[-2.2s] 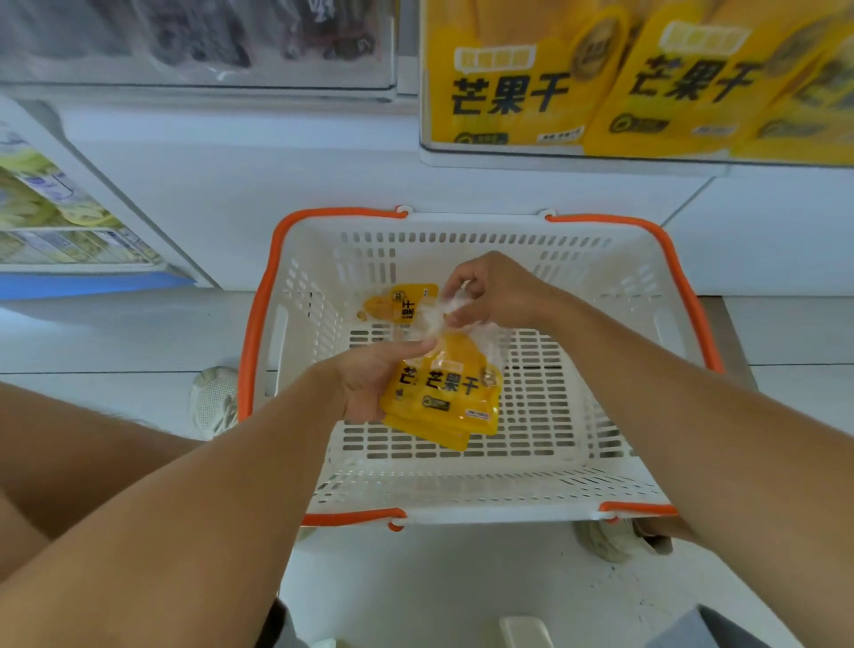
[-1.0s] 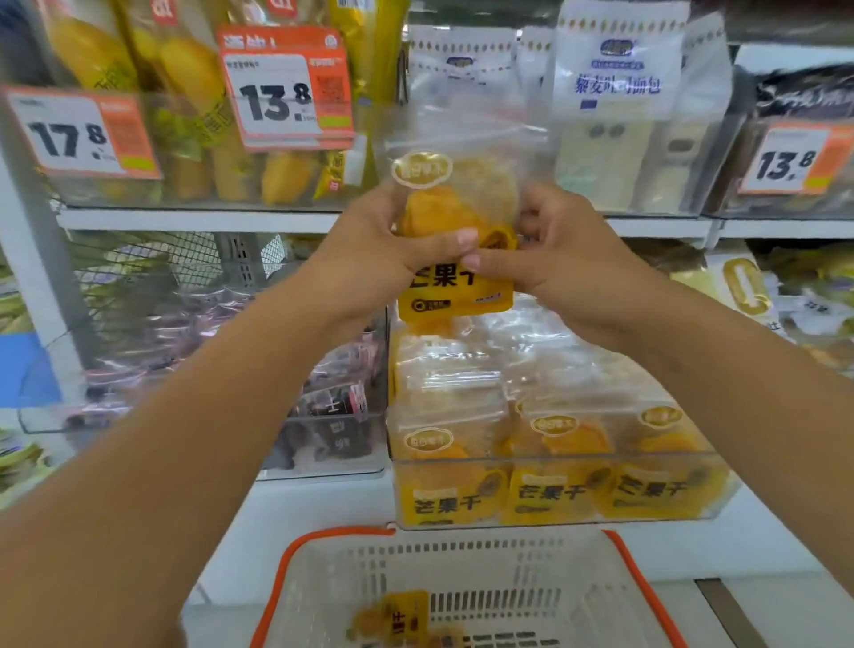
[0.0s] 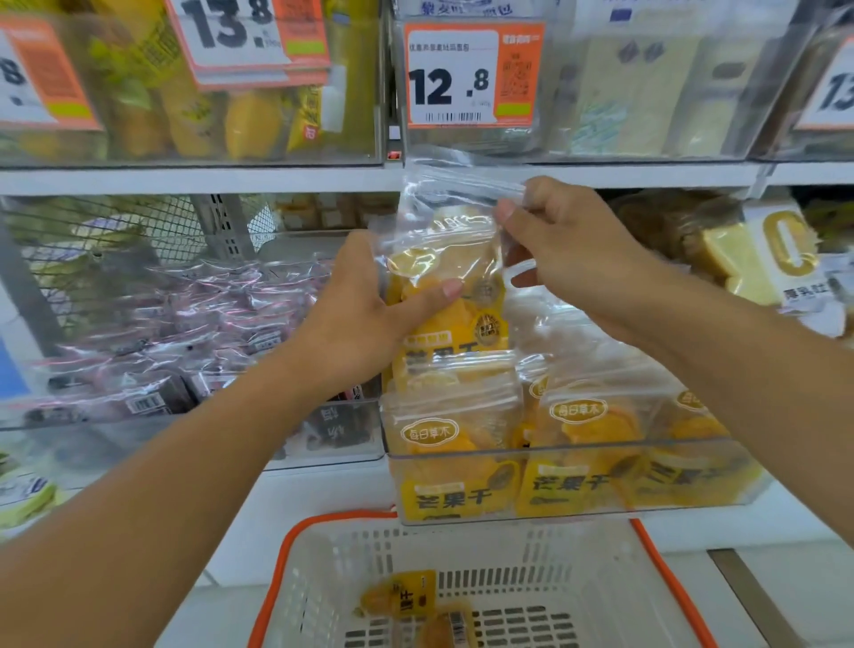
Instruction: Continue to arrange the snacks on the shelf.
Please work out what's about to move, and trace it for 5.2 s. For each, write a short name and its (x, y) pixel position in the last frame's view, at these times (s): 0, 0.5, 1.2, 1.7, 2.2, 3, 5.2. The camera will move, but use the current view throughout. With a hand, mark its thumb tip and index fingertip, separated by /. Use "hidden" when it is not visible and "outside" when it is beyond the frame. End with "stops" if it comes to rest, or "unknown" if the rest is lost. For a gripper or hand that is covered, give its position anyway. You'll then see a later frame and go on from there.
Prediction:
bunch of yellow dried mango pouches: (447, 294) (447, 309) (447, 312) (432, 340) stops
bunch of yellow dried mango pouches: (427, 612) (427, 612) (427, 612) (427, 612) outside outside (467, 404)
left hand: (458, 288)/(412, 251) (471, 298)/(399, 197) (464, 271)/(375, 193) outside outside outside (543, 427)/(513, 396)
right hand: (498, 205)/(496, 227) (502, 256)/(491, 264) (451, 246)/(441, 191) outside outside outside (538, 443)/(463, 392)

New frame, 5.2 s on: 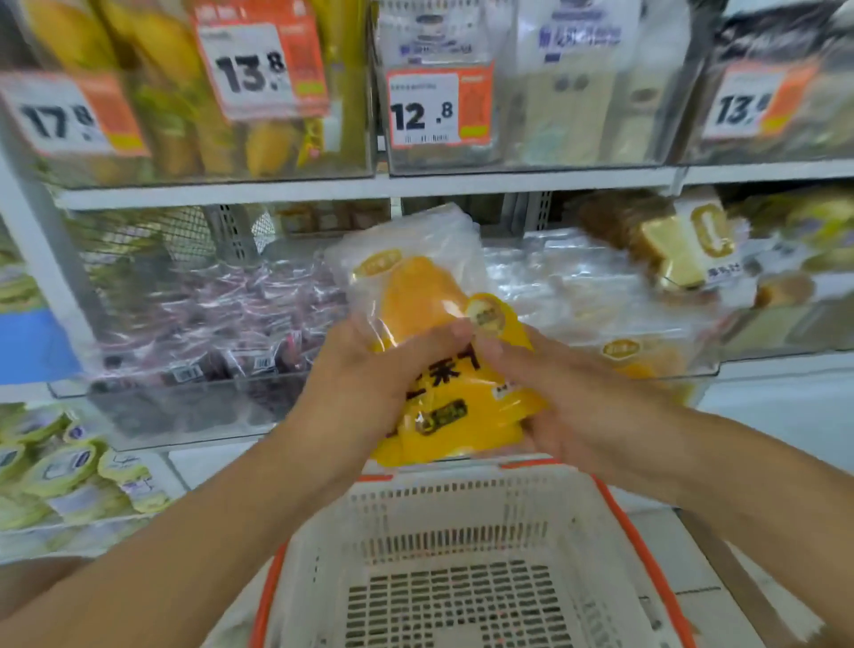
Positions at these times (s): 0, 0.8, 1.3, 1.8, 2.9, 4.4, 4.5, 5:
bunch of yellow dried mango pouches: (434, 341) (484, 215) (454, 247) (463, 245) (438, 302) stops
left hand: (475, 343)/(464, 335) (447, 231)/(404, 196) (408, 351)/(399, 329) (404, 331)/(401, 329) (466, 314)/(415, 247) (465, 300)/(409, 214) (465, 300)/(411, 216) (446, 291)/(398, 212)
right hand: (467, 345)/(433, 337) (482, 216)/(470, 204) (448, 255)/(449, 217) (459, 253)/(452, 220) (441, 210)/(453, 164) (453, 224)/(454, 226) (476, 237)/(469, 239) (480, 272)/(480, 270)

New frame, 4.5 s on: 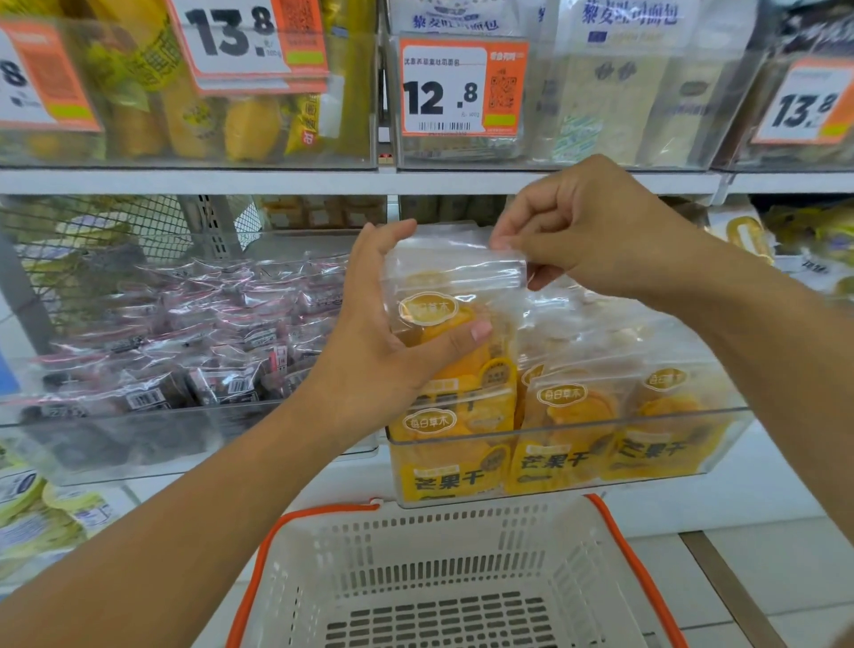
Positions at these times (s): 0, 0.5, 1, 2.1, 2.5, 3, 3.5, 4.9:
bunch of yellow dried mango pouches: (451, 321) (449, 321) (440, 318) (430, 282) stops
clear bin of dried mango pouches: (560, 401) (560, 401) (560, 401) (566, 382) (558, 370) (530, 319) (516, 317) (512, 324)
left hand: (498, 329)/(428, 219) (472, 317)/(411, 214) (480, 296)/(408, 212) (454, 504)/(452, 473) (462, 464)/(444, 445) (458, 357)/(447, 343) (411, 367)/(434, 350) (455, 345)/(435, 234)
right hand: (503, 247)/(494, 249) (505, 288)/(505, 286) (503, 286)/(514, 281) (556, 451)/(559, 426) (560, 433)/(601, 431) (529, 355)/(551, 362) (508, 347)/(526, 348) (539, 262)/(534, 274)

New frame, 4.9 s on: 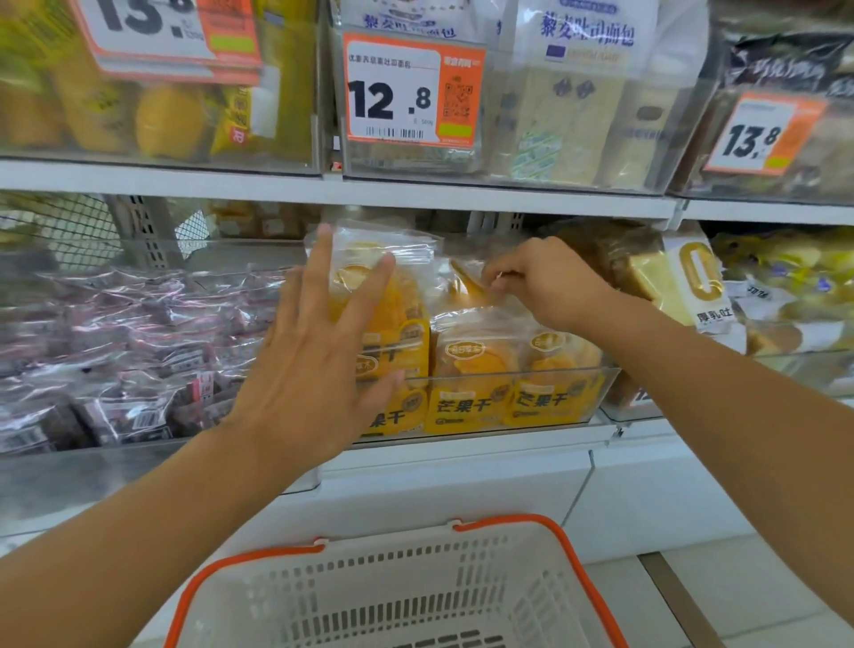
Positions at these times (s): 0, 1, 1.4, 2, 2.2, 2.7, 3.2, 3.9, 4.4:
clear bin of dark snack packets: (140, 381) (140, 381) (140, 381) (140, 381) (140, 381) (140, 381) (32, 412) (97, 357) (93, 378)
left hand: (405, 373)/(383, 250) (391, 348)/(337, 226) (391, 347)/(337, 224) (397, 349)/(339, 225) (400, 352)/(342, 229) (282, 393)/(241, 323) (97, 461)/(94, 451) (124, 361)/(113, 343) (131, 407)/(111, 397)
right hand: (498, 282)/(494, 295) (452, 303)/(456, 301) (503, 307)/(478, 318) (544, 304)/(529, 302) (523, 313)/(520, 311) (333, 373)/(337, 380) (205, 441)/(207, 447) (219, 349)/(232, 359) (224, 390)/(243, 401)

